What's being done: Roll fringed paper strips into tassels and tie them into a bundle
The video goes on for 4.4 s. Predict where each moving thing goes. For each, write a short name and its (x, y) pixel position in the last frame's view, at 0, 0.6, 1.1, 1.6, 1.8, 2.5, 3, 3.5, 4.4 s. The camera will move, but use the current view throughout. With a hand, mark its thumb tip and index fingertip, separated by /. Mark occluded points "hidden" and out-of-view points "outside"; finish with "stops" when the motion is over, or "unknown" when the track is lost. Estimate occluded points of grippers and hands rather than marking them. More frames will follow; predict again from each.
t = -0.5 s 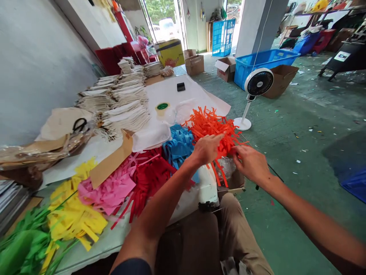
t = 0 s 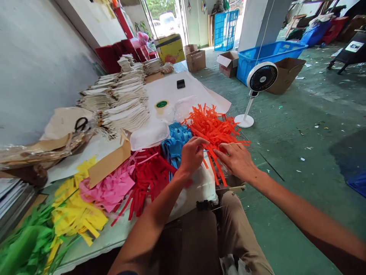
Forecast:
orange fringed paper strip: (217, 153) (213, 154) (212, 153) (212, 148) (213, 146) (240, 174) (291, 228) (285, 250) (251, 238)
left hand: (201, 147)/(211, 145) (200, 154)/(209, 151) (208, 150)/(209, 152) (208, 144)/(208, 147) (204, 138)/(206, 140) (204, 138)/(205, 141) (270, 216)/(264, 215) (286, 229)/(281, 234) (252, 219)/(247, 203)
right hand: (221, 157)/(215, 154) (213, 152)/(215, 153) (213, 151)/(214, 152) (219, 146)/(220, 147) (220, 147)/(221, 147) unknown

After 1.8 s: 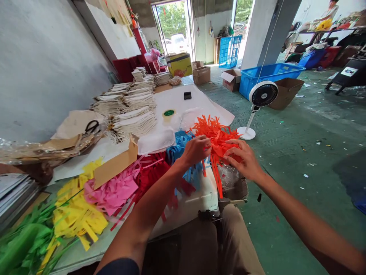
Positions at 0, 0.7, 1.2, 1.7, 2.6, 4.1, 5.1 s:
orange fringed paper strip: (217, 155) (243, 183) (294, 239) (289, 261) (255, 249) (227, 192) (226, 191)
left hand: (209, 147)/(210, 148) (208, 147)/(209, 150) (274, 223)/(268, 223) (290, 240)/(285, 243) (256, 226)/(251, 212) (215, 201)/(218, 204) (212, 187)/(210, 191)

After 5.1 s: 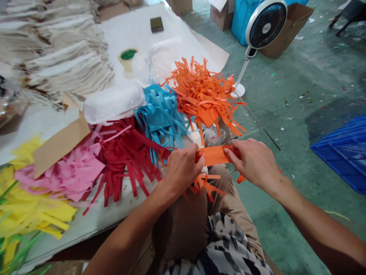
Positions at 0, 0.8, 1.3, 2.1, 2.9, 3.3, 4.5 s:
orange fringed paper strip: (215, 155) (221, 153) (223, 153) (223, 152) (222, 161) (215, 163) (216, 161)
left hand: (199, 154)/(196, 158) (206, 163)/(219, 161) (205, 168)/(218, 166) (218, 165)/(217, 165) (209, 173)/(212, 172) (201, 169)/(201, 172) (203, 166)/(208, 161)
right hand: (227, 149)/(237, 157) (243, 165)/(229, 159) (238, 170)/(227, 165) (234, 159)/(229, 159) (235, 166)/(231, 167) (229, 165)/(232, 163) (224, 156)/(232, 158)

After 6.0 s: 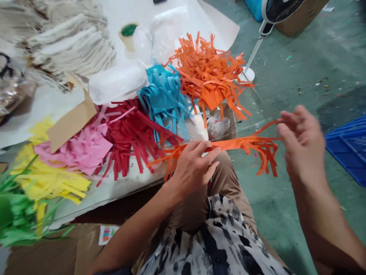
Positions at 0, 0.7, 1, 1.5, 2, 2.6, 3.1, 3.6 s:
orange fringed paper strip: (226, 144) (220, 152) (218, 152) (214, 151) (224, 150) (220, 154) stops
left hand: (214, 161)/(220, 150) (210, 160)/(208, 158) (204, 151)/(201, 156) (204, 149)/(201, 150) (215, 165)/(223, 157) (212, 157)/(212, 159) (210, 156)/(210, 158) (206, 153)/(204, 155)
right hand: (278, 128)/(294, 107) (236, 154)/(234, 153) (233, 148)/(238, 150) (233, 155)/(221, 152) (237, 162)/(228, 154) (234, 154)/(232, 153) (236, 155)/(231, 155) (232, 152)/(234, 153)

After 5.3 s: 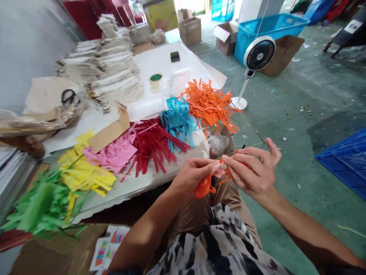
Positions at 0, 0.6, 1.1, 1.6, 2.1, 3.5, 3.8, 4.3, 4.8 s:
orange fringed paper strip: (208, 182) (198, 174) (155, 179) (139, 179) (126, 186) (148, 180) (153, 180) (162, 174) (167, 177)
left hand: (224, 162)/(224, 171) (200, 155)/(199, 161) (160, 159)/(164, 164) (149, 169)/(150, 169) (132, 165)/(135, 165) (166, 168)/(167, 169) (170, 168)/(172, 169) (179, 170)/(177, 164) (185, 167)/(184, 165)

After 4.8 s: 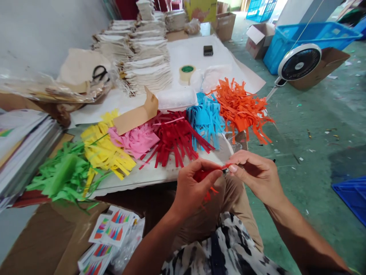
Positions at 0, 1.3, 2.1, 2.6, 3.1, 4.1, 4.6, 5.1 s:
orange fringed paper strip: (207, 180) (288, 123) stops
orange fringed paper strip: hidden hidden (241, 117) (242, 114) (241, 116) (239, 115) (258, 109) hidden
left hand: (225, 172)/(221, 169) (236, 127)/(237, 130) (231, 116)/(237, 114) (236, 113)/(235, 116) (234, 117)/(237, 119) (233, 120)/(235, 121) (234, 111)/(234, 117) (229, 125)/(235, 125)
right hand: (227, 169)/(225, 166) (252, 147)/(247, 144) (244, 118)/(241, 118) (249, 114)/(245, 114) (249, 115)/(245, 118) (244, 118)/(240, 120) (278, 109)/(274, 106) unknown

